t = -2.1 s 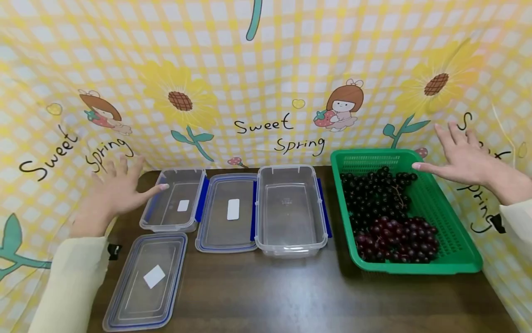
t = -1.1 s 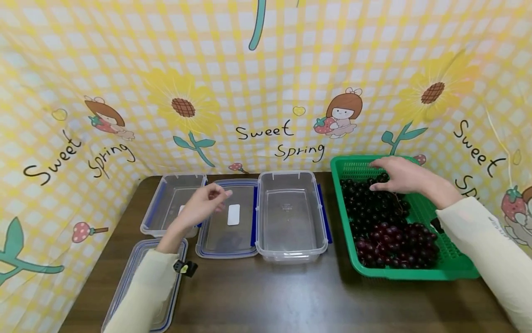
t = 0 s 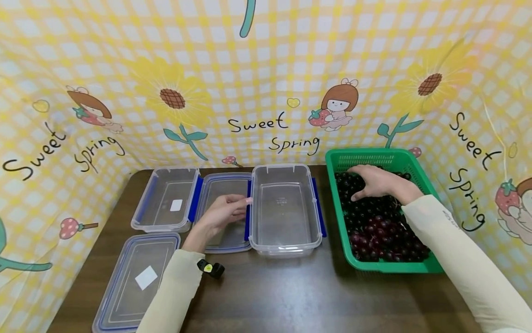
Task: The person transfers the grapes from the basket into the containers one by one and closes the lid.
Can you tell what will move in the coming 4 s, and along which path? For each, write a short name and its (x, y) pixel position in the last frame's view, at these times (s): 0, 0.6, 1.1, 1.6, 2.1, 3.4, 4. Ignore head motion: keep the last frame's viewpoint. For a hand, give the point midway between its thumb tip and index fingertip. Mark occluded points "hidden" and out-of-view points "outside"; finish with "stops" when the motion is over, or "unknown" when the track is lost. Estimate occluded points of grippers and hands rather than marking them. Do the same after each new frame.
bunch of black grapes: (349, 185) (349, 185) (348, 185) (346, 187) (346, 186) (358, 168) (362, 165)
right hand: (338, 184) (335, 184) (334, 184) (328, 186) (332, 186) (344, 167) (347, 165)

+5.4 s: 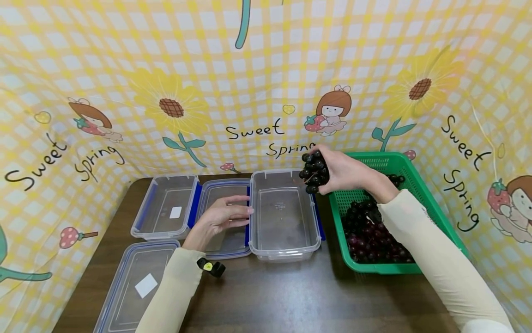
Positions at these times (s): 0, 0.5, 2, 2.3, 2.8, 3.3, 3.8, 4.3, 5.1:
bunch of black grapes: (315, 172) (297, 175) (270, 187) (267, 193) (266, 195) (268, 196) (269, 197) (269, 198) (274, 196)
right hand: (303, 170) (286, 173) (257, 181) (255, 189) (254, 190) (255, 185) (260, 190) (261, 189) (291, 164)

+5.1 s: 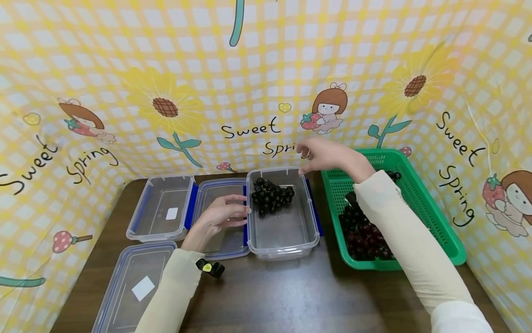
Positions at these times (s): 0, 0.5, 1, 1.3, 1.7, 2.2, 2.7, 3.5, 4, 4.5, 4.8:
bunch of black grapes: (391, 178) (391, 178) (391, 178) (391, 178) (378, 184) (378, 184) (375, 185) (374, 183) (377, 174) (369, 163) (363, 158)
right hand: (288, 163) (326, 157) (357, 167) (359, 170) (359, 172) (356, 173) (356, 175) (356, 177) (360, 164) (356, 152) (352, 149)

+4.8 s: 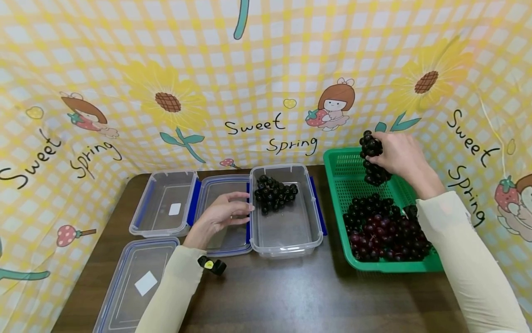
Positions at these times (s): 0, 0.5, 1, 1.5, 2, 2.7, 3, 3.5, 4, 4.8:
bunch of black grapes: (373, 160) (361, 153) (340, 156) (306, 169) (279, 190) (272, 210) (271, 215) (272, 217) (270, 216) (290, 221)
right hand: (358, 147) (347, 143) (326, 146) (292, 159) (263, 177) (257, 190) (255, 196) (258, 198) (262, 193) (271, 196)

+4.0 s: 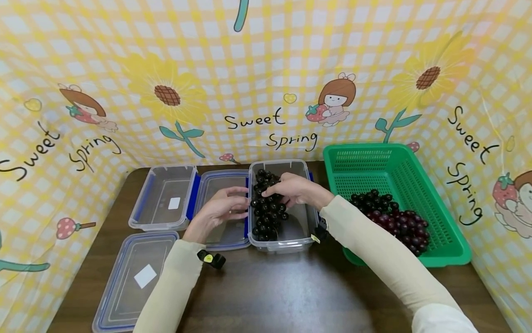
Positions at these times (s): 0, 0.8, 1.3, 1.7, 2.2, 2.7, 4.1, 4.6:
bunch of black grapes: (269, 212) (289, 217) (293, 221) stops
bunch of black grapes: (371, 202) (371, 202) (371, 202) (371, 202) (371, 202) (371, 202) (357, 202) (357, 204)
right hand: (261, 189) (270, 192) (276, 212) (273, 204) (313, 176) (343, 189) (346, 203) (342, 202)

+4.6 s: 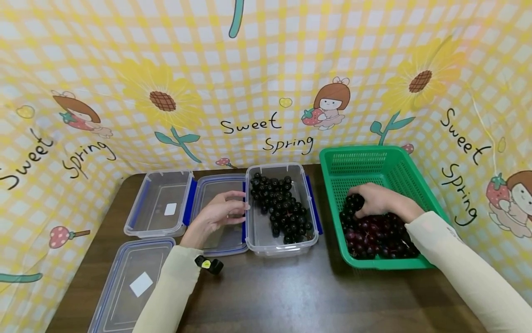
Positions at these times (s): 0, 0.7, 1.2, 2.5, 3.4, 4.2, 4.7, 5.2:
bunch of black grapes: (353, 207) (353, 205) (358, 196) (329, 187) (274, 206) (268, 223) (267, 233) (267, 227)
right hand: (339, 205) (341, 201) (346, 189) (316, 179) (264, 201) (253, 220) (254, 228) (254, 219)

